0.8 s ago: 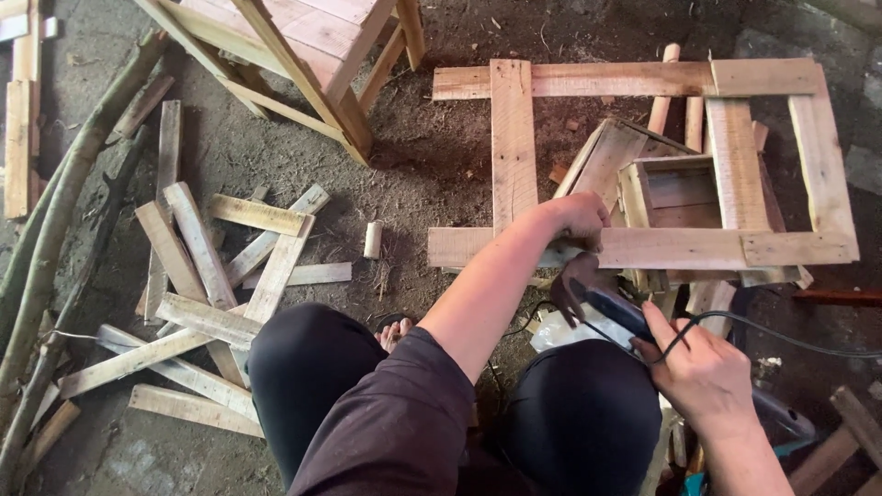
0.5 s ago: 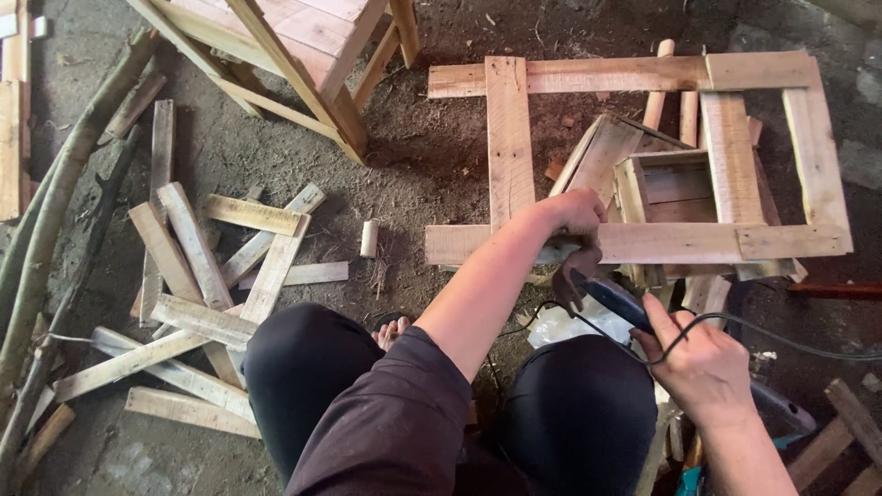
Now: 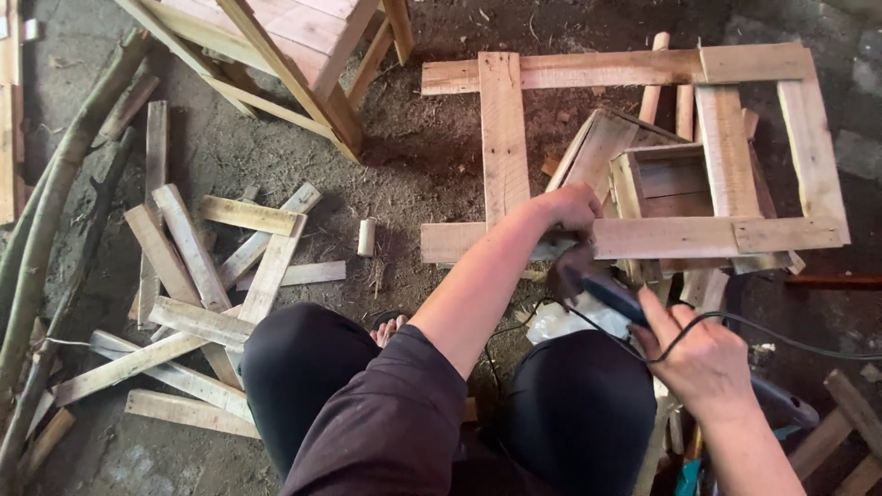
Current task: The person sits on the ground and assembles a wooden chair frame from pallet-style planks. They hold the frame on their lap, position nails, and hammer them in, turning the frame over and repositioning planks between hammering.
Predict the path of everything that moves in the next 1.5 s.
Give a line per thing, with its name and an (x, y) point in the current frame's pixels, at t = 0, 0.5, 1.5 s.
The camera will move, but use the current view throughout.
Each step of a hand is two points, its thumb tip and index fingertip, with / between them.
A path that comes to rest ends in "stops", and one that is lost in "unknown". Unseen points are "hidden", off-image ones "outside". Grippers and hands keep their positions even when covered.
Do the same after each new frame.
claw hammer with dark blue handle: (612, 295) (628, 300) (680, 296)
right hand: (644, 325)/(648, 290) (653, 329)/(665, 294) (680, 340)/(698, 297)

